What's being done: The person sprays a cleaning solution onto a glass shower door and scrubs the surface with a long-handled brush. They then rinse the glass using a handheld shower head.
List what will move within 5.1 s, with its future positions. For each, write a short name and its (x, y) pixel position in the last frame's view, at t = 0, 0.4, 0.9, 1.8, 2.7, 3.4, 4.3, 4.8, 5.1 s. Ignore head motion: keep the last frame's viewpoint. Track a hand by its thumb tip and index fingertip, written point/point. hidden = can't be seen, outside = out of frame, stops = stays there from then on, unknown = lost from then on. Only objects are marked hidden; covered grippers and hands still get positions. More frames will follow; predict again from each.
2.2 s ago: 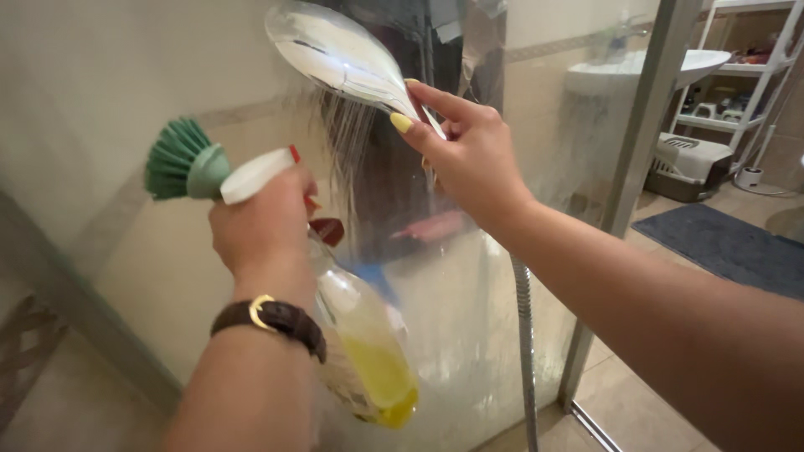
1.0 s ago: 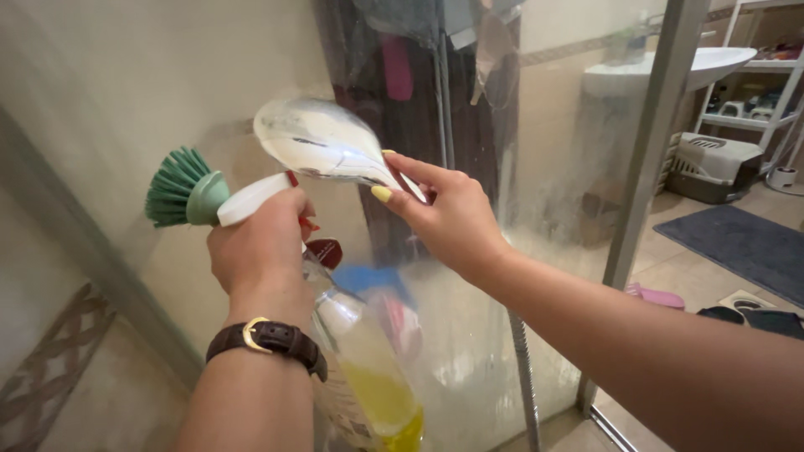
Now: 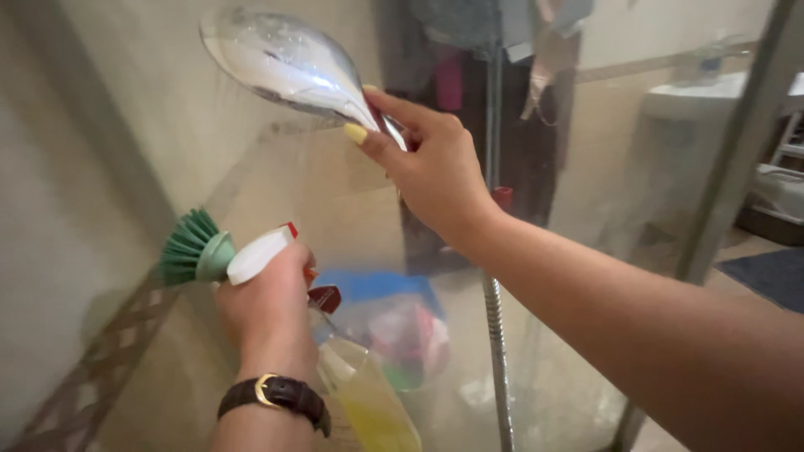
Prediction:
chrome handheld shower head: (291, 68) (262, 98) (368, 143) (400, 125) (407, 142) (407, 160) (418, 171) (416, 177) (415, 187)
spray bottle of yellow cleaner: (342, 370) (291, 392) (370, 372) (399, 363) (389, 377) (402, 371) (400, 398) stops
green scrub brush: (201, 251) (140, 281) (242, 257) (280, 226) (269, 229) (272, 225) (260, 235) stops
left hand: (305, 257)/(297, 256) (258, 286)/(248, 288) (336, 266)/(327, 272) (370, 248)/(356, 247) (359, 246)/(341, 240) (367, 239)/(357, 229) (356, 255)/(350, 241) (362, 255)/(353, 251) (354, 254)/(349, 251)
right hand: (363, 139)/(370, 91) (327, 158)/(332, 115) (419, 201)/(426, 161) (454, 185)/(466, 140) (459, 207)/(476, 159) (467, 229)/(480, 175) (479, 240)/(487, 189) (479, 247)/(486, 191) (475, 257)/(478, 204)

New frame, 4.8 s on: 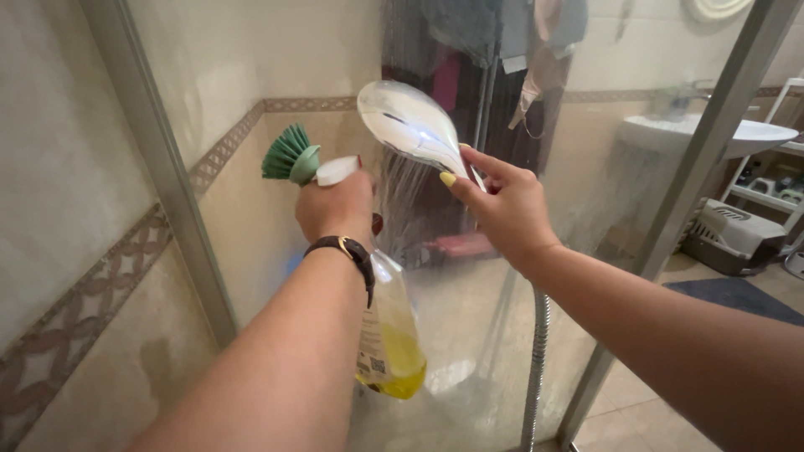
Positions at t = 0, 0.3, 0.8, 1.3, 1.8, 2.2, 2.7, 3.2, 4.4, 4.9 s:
chrome handheld shower head: (412, 128) (410, 135) (397, 109) (479, 98) (515, 116) (458, 136) (364, 121) (305, 124) (525, 119) (591, 117)
spray bottle of yellow cleaner: (383, 291) (381, 291) (371, 289) (368, 281) (388, 267) (358, 270) (305, 284) (286, 290) (434, 265) (483, 267)
green scrub brush: (294, 156) (289, 155) (273, 163) (280, 165) (308, 151) (266, 157) (182, 167) (153, 173) (365, 144) (432, 142)
left hand: (365, 179)/(357, 179) (359, 177)/(354, 179) (346, 180)/(342, 171) (348, 184)/(342, 186) (373, 174)/(363, 170) (337, 176)/(328, 173) (270, 186)/(256, 180) (248, 192)/(238, 185) (427, 173)/(417, 168) (492, 180)/(488, 170)
right hand: (450, 184)/(461, 148) (447, 191)/(455, 156) (433, 165)/(445, 129) (493, 152)/(517, 123) (527, 171)/(554, 142) (481, 187)/(501, 154) (393, 173)/(406, 138) (349, 177)/(355, 142) (540, 173)/(564, 141) (601, 174)/(632, 145)

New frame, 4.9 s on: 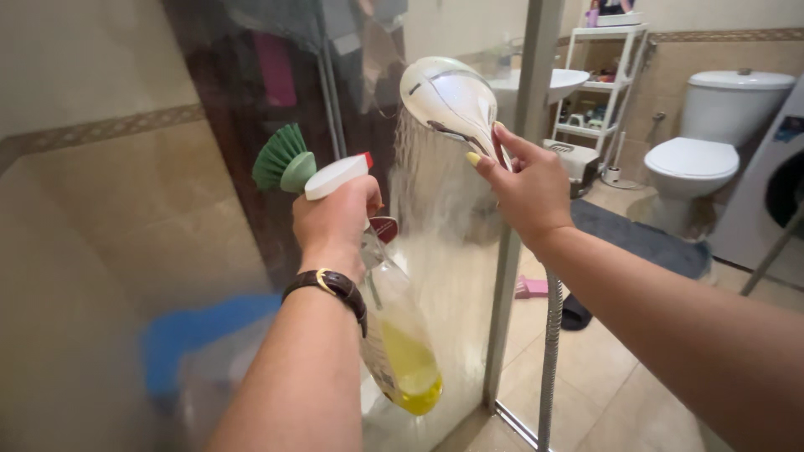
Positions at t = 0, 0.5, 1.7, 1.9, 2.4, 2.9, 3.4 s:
chrome handheld shower head: (454, 103) (511, 89) (556, 110) (560, 112) (563, 133) (537, 116) (513, 140)
spray bottle of yellow cleaner: (387, 295) (425, 271) (447, 250) (449, 248) (458, 255) (440, 258) (420, 284)
green scrub brush: (286, 162) (347, 135) (393, 116) (398, 115) (410, 124) (391, 125) (352, 152)
left hand: (371, 193)/(363, 181) (422, 169)/(418, 158) (456, 156)/(455, 153) (458, 155)/(457, 152) (469, 166)/(467, 163) (451, 168)/(451, 163) (422, 190)/(421, 171)
right hand: (478, 161)/(496, 126) (530, 144)/(551, 112) (571, 160)/(594, 130) (573, 162)/(598, 134) (582, 180)/(602, 151) (554, 165)/(576, 138) (533, 186)/(551, 157)

